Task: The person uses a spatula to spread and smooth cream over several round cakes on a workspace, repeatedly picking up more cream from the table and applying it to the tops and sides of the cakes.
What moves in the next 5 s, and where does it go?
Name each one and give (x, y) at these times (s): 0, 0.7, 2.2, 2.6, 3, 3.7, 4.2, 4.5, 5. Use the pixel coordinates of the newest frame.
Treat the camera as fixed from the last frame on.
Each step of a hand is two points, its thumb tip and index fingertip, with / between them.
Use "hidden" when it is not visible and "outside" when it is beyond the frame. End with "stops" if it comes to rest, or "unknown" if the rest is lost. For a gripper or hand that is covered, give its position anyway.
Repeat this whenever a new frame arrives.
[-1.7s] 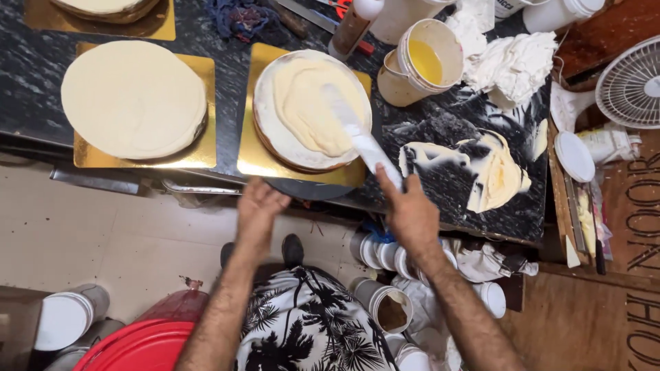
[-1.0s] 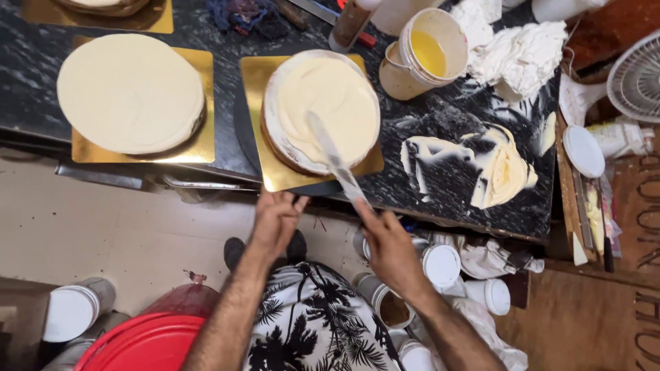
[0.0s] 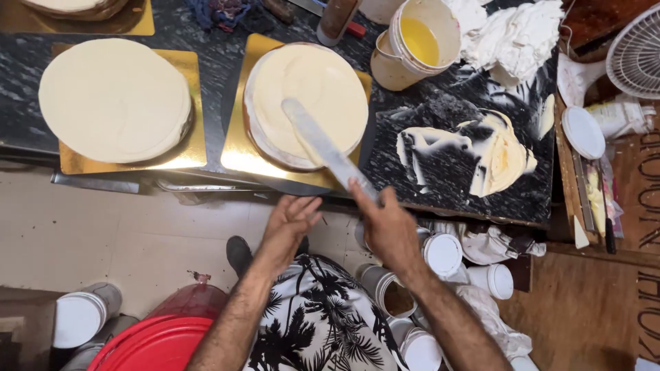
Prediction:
blue-handled metal spatula: (338, 163) (362, 154) (353, 156) (347, 160) (323, 172) (448, 198) (452, 205) (453, 200) (444, 200)
large frosted cake on gold board: (306, 107) (307, 103) (305, 107) (310, 101) (319, 107) (291, 114) stops
dark round cake turntable: (297, 187) (308, 182) (321, 184) (319, 181) (304, 185) (278, 192) stops
left hand: (302, 220)/(293, 185) (282, 213)/(260, 177) (282, 195)/(270, 180) (293, 201)/(281, 174) (320, 241)/(318, 200) (218, 177)/(196, 126) (231, 114)/(254, 100) (230, 106)/(248, 100) (217, 174)/(232, 136)
right hand: (373, 213)/(357, 183) (380, 211)/(373, 182) (376, 210)/(370, 183) (368, 213)/(362, 185) (344, 225)/(337, 198) (438, 228)/(448, 205) (443, 235)/(452, 212) (443, 235)/(452, 212) (437, 230)/(446, 205)

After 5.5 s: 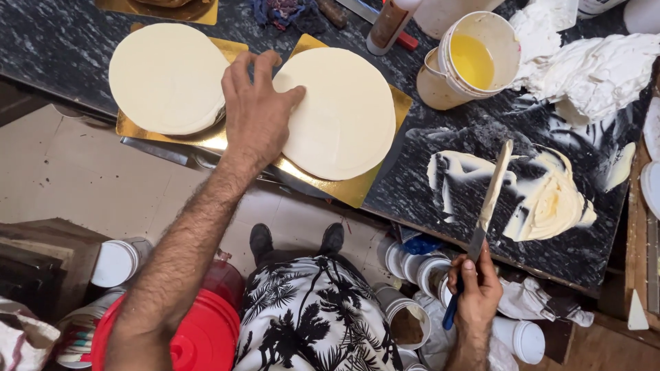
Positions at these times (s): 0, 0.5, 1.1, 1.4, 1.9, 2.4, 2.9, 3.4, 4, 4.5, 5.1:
blue-handled metal spatula: (482, 229) (487, 238) (485, 223) (415, 176) (382, 150) (429, 153) (544, 263) (452, 225) (458, 217) (513, 218) (432, 241)
large frosted cake on gold board: (334, 115) (334, 115) (334, 115) (327, 112) (328, 108) (313, 114) (347, 132) (352, 121) (345, 123) (346, 130) (345, 123)
dark round cake turntable: (304, 188) (304, 188) (304, 188) (302, 181) (263, 144) (255, 167) (360, 193) (352, 197) (328, 197) stops
left hand: (282, 105)/(300, 94) (233, 169)/(245, 156) (264, 186)/(263, 163) (292, 198)/(280, 164) (275, 191)/(275, 155) (246, 202)/(237, 169) (272, 205)/(274, 181) (259, 175)/(267, 164) (260, 159)/(263, 149) (267, 170)/(265, 161) (259, 166)/(262, 156)
right hand: (467, 261)/(481, 237) (470, 269)/(487, 247) (468, 258)/(485, 232) (417, 229)/(426, 202) (391, 200)/(393, 171) (424, 222)/(433, 194) (526, 300)/(535, 282) (441, 263)/(452, 238) (452, 240)/(468, 228) (478, 266)/(498, 250) (432, 270)/(425, 272)

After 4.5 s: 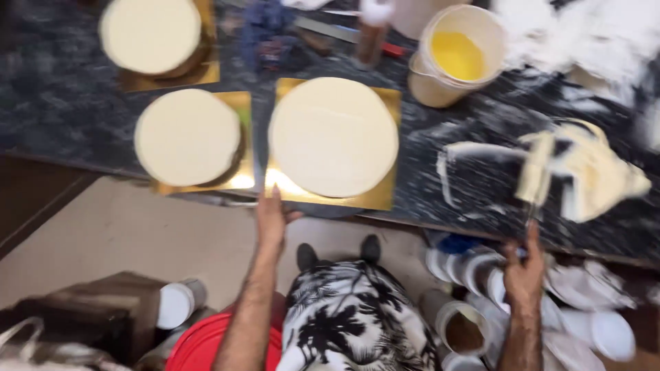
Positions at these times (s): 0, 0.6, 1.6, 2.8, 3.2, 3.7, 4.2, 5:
blue-handled metal spatula: (536, 194) (455, 230) (451, 202) (458, 216) (513, 241) (502, 244) (563, 151) (328, 130)
large frosted cake on gold board: (333, 138) (315, 132) (326, 144) (357, 133) (319, 130) (309, 135) (341, 125) (381, 110)
dark round cake turntable: (325, 210) (312, 208) (320, 217) (346, 206) (322, 207) (310, 206) (276, 147) (338, 150)
left hand: (274, 188)/(273, 179) (263, 186)/(267, 176) (273, 194)/(273, 186) (298, 191)/(307, 189) (281, 193)/(276, 182) (266, 192)/(263, 192) (332, 216)/(330, 197) (356, 200)/(346, 182)
right hand: (508, 250)/(526, 230) (459, 260)/(453, 263) (457, 248)/(458, 234) (453, 246)/(450, 246) (515, 292)/(522, 270) (513, 277)/(508, 261) (611, 194)/(591, 156) (332, 118)/(324, 115)

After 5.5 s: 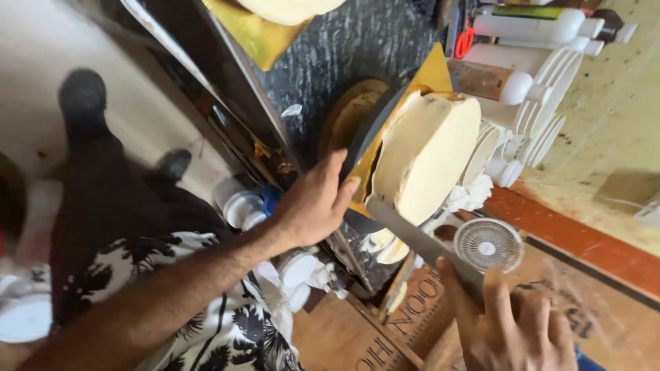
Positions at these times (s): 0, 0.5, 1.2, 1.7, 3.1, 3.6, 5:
blue-handled metal spatula: (438, 256) (405, 264) (400, 276) (419, 293) (455, 264) (421, 274) (457, 307)
large frosted cake on gold board: (425, 160) (357, 117) (397, 133) (410, 143) (444, 186) (416, 154) (413, 186)
dark round cake turntable: (366, 139) (306, 201) (344, 193) (357, 219) (385, 196) (367, 226) (344, 167)
left hand: (355, 180)/(343, 148) (278, 149)/(257, 123) (353, 154)/(350, 134) (343, 180)/(317, 149) (400, 153)/(394, 152) (351, 201)/(340, 180) (349, 224)/(339, 203)
right hand: (487, 298)/(452, 261) (396, 289)/(404, 278) (390, 288)/(399, 275) (425, 311)/(425, 294) (507, 302)/(472, 271) (413, 300)/(420, 289) (464, 331)/(462, 308)

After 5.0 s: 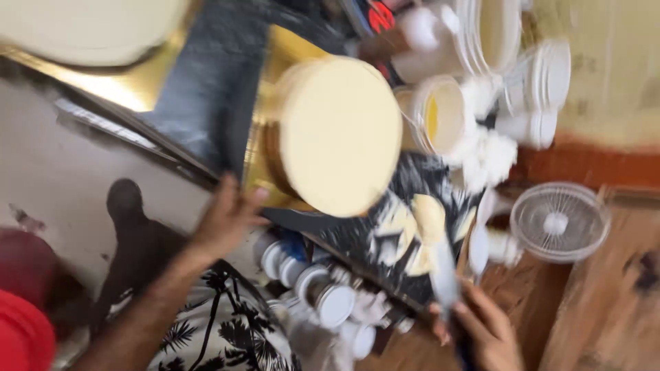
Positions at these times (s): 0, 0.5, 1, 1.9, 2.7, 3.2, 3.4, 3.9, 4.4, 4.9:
blue-handled metal spatula: (445, 278) (396, 108) (381, 75) (423, 275) (405, 276) (378, 270) (407, 267) (434, 300) (395, 165) (391, 133)
large frosted cake on gold board: (332, 136) (357, 136) (361, 129) (330, 145) (329, 135) (336, 131) (327, 127) (346, 157) (349, 164) (341, 155)
dark round cake turntable: (242, 129) (308, 130) (313, 131) (287, 216) (288, 205) (294, 201) (289, 196) (291, 220) (303, 134) (303, 136)
left hand: (263, 189)/(258, 175) (301, 195)/(295, 181) (307, 201)/(297, 192) (240, 170)/(235, 152) (280, 170)/(280, 146) (285, 163)/(285, 141) (275, 157)/(274, 135) (262, 170)/(257, 161) (301, 174)/(296, 178) (302, 171)/(295, 175)
right hand: (458, 305)/(453, 278) (445, 136)/(405, 112) (422, 92)/(388, 76) (424, 304)/(427, 288) (394, 291)/(400, 277) (381, 291)/(386, 274) (401, 290)/(406, 273) (441, 313)/(435, 291) (431, 189)/(403, 164) (417, 152)/(395, 130)

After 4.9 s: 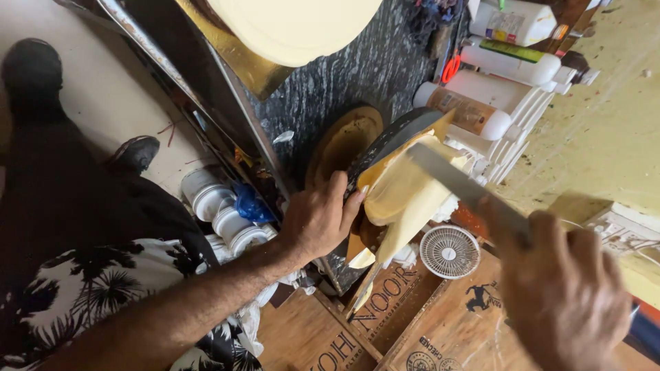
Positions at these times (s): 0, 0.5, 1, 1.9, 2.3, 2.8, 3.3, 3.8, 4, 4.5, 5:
blue-handled metal spatula: (487, 204) (404, 290) (375, 288) (362, 279) (395, 309) (446, 238) (460, 212) (392, 290) (409, 323) (354, 294) (351, 276)
large frosted cake on gold board: (410, 194) (410, 196) (356, 161) (377, 152) (378, 179) (408, 210) (401, 204) (398, 216) (396, 217) (336, 129) (340, 143)
dark round cake turntable: (373, 153) (341, 202) (292, 145) (318, 225) (313, 152) (371, 174) (368, 178) (373, 163) (371, 155) (271, 185) (277, 204)
left hand: (360, 193)/(346, 190) (390, 129)/(368, 123) (287, 199)/(276, 187) (323, 200)/(319, 173) (308, 222)/(294, 192) (349, 229)/(344, 214) (351, 227)/(344, 206) (357, 188)/(347, 184) (342, 181)/(337, 176) (281, 138)/(287, 134) (290, 162)/(296, 146)
right hand: (512, 240)/(493, 204) (449, 330)/(419, 296) (368, 303)/(374, 296) (355, 296)/(363, 284) (399, 319)/(398, 300) (483, 280)/(459, 243) (487, 245)/(473, 219) (435, 327)/(407, 298) (417, 339)/(424, 320) (343, 310)/(351, 303) (336, 292)/(348, 285)

